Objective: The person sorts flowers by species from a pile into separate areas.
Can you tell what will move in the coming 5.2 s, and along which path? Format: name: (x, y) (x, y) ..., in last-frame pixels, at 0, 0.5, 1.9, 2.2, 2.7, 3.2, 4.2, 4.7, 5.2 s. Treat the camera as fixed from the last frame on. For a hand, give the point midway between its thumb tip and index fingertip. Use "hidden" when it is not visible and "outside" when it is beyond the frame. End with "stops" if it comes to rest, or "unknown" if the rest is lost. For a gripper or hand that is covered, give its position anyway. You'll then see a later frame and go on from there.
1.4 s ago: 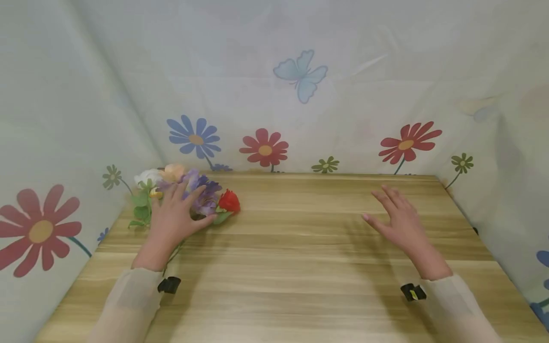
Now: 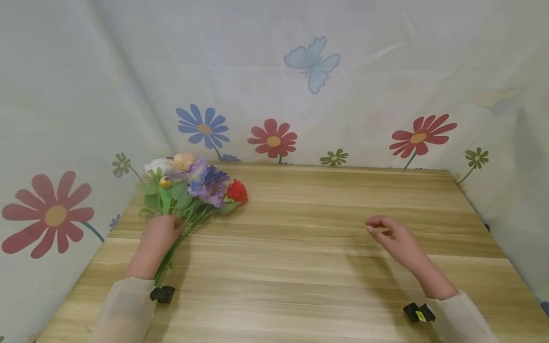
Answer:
purple iris with long stem: (211, 188) (211, 188) (234, 174) (242, 165) (253, 153) (274, 147) (293, 152) stops
left hand: (175, 228) (171, 228) (207, 214) (218, 207) (239, 201) (264, 197) (287, 201) stops
right hand: (359, 224) (350, 227) (326, 220) (320, 218) (306, 215) (293, 215) (286, 214) stops

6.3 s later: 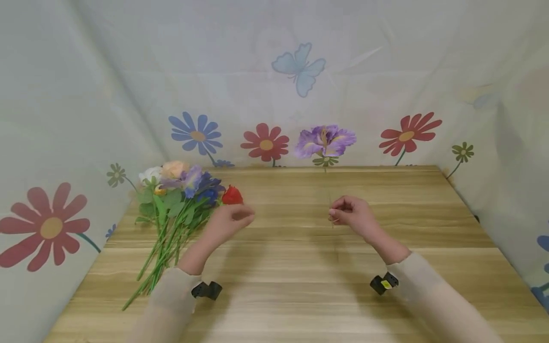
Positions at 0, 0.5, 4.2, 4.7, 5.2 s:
purple iris with long stem: (325, 144) (369, 141) hidden (442, 189) (442, 189)
red rose: (229, 198) (229, 198) (221, 181) (224, 167) (229, 160)
left hand: (249, 214) (207, 216) (186, 224) (198, 216) (210, 210)
right hand: (323, 209) (366, 205) unknown

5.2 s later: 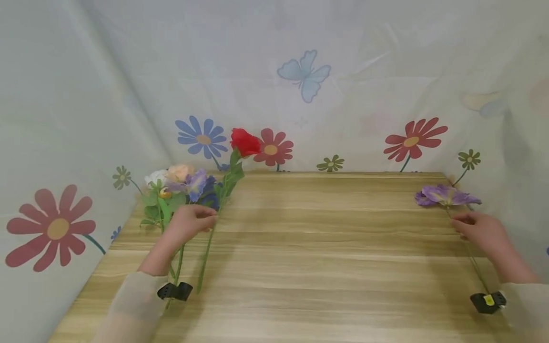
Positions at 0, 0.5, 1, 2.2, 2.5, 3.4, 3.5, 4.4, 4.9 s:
red rose: (233, 171) (245, 167) (258, 164) (283, 165) (286, 165) (289, 163) (294, 164) (337, 173) (362, 181)
left hand: (214, 214) (231, 210) (248, 206) (275, 208) (277, 207) (267, 208) (261, 209) (203, 218) (176, 221)

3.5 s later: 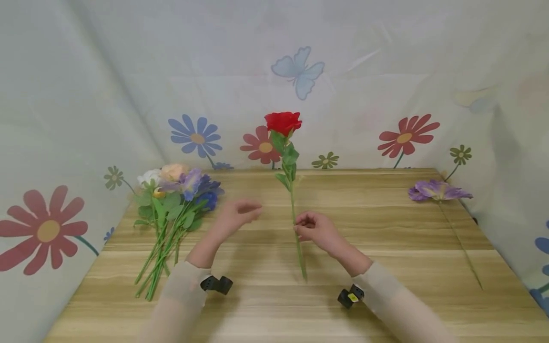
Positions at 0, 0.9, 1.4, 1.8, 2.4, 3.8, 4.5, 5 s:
red rose: (289, 162) (331, 169) (355, 176) (365, 184) (360, 198) (353, 204) stops
purple iris with short stem: (189, 182) (189, 182) (189, 182) (189, 182) (189, 182) (189, 180) (203, 166) (234, 155)
left hand: (256, 207) (199, 217) (171, 221) (167, 225) (166, 229) (169, 230) (191, 222) (224, 214)
right hand: (289, 224) (334, 232) (356, 238) (369, 243) (369, 249) (364, 251) (341, 228) (313, 224)

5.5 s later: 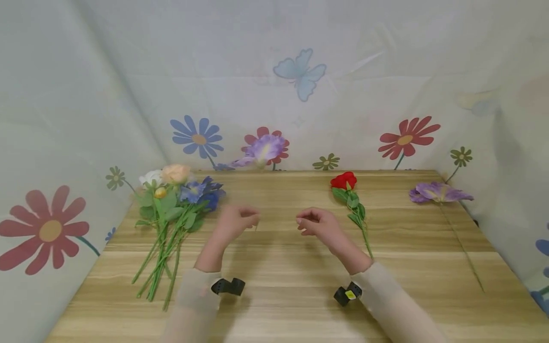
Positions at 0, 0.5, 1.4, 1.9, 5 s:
purple iris with short stem: (263, 152) (280, 153) (288, 154) (331, 144) hidden
left hand: (255, 214) (275, 214) (278, 215) (246, 213) (168, 233)
right hand: (292, 217) (280, 210) (285, 206) (326, 199) unknown

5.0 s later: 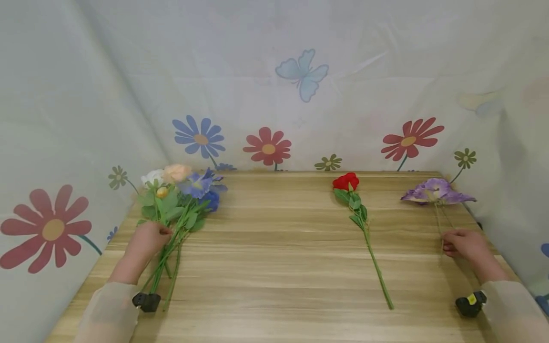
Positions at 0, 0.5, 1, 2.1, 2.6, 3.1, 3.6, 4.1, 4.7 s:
blue iris: (202, 185) (202, 177) (208, 167) (245, 155) (267, 151) (284, 153) (293, 155) (295, 154) (322, 147)
left hand: (170, 232) (172, 227) (181, 220) (227, 212) (249, 210) (266, 212) (276, 216) (278, 214) (259, 216)

